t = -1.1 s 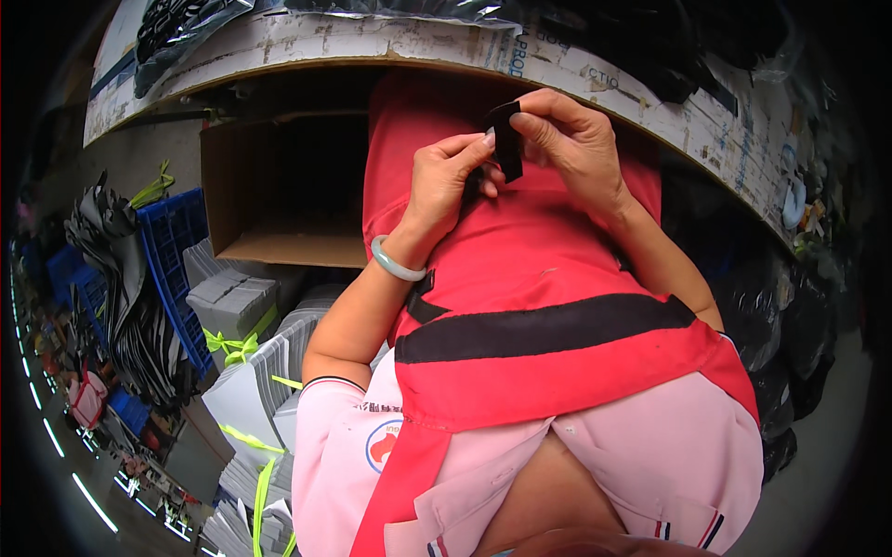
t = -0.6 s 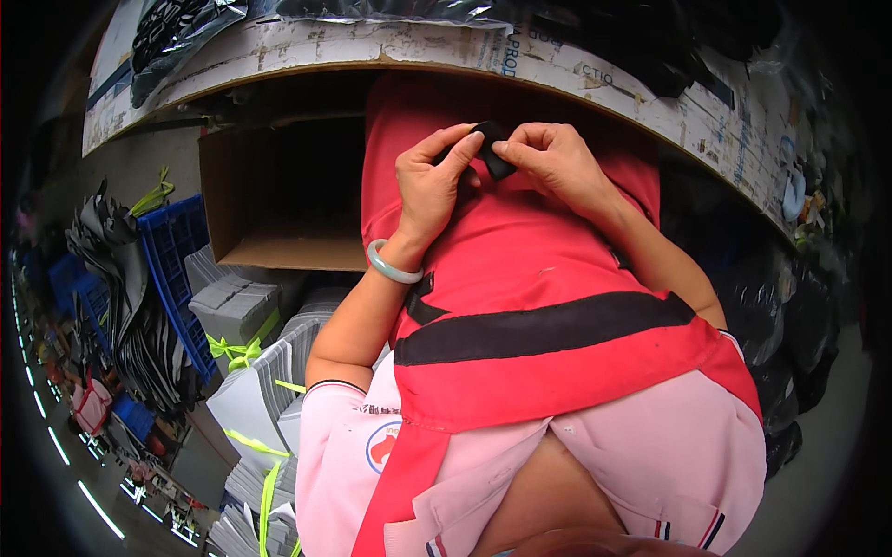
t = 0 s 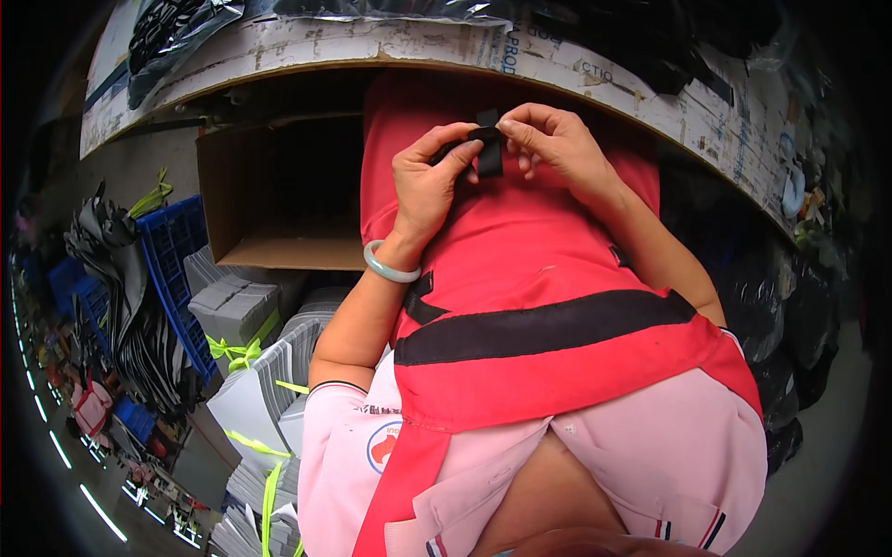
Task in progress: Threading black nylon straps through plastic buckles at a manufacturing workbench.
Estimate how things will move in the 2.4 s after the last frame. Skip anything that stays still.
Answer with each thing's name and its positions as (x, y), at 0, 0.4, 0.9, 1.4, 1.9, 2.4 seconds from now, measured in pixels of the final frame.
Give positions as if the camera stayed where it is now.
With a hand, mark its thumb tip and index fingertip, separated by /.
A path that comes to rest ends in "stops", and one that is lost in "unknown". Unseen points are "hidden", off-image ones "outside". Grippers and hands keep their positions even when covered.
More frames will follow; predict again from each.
black nylon strap: (489, 145) (495, 157) (474, 159) (463, 172) (436, 212) (469, 176)
black plastic buckle: (484, 134) (492, 171) (464, 190) (457, 208) hidden hidden
left hand: (477, 146)/(476, 129) (480, 172)/(489, 161) (449, 194)/(458, 181) (429, 210)/(440, 198) (430, 178)/(413, 128) (459, 126)/(477, 111)
right hand: (507, 124)/(501, 135) (510, 126)/(506, 130) (493, 129)/(507, 119) (485, 139)/(495, 128) (457, 181)/(447, 173) (475, 168)/(475, 175)

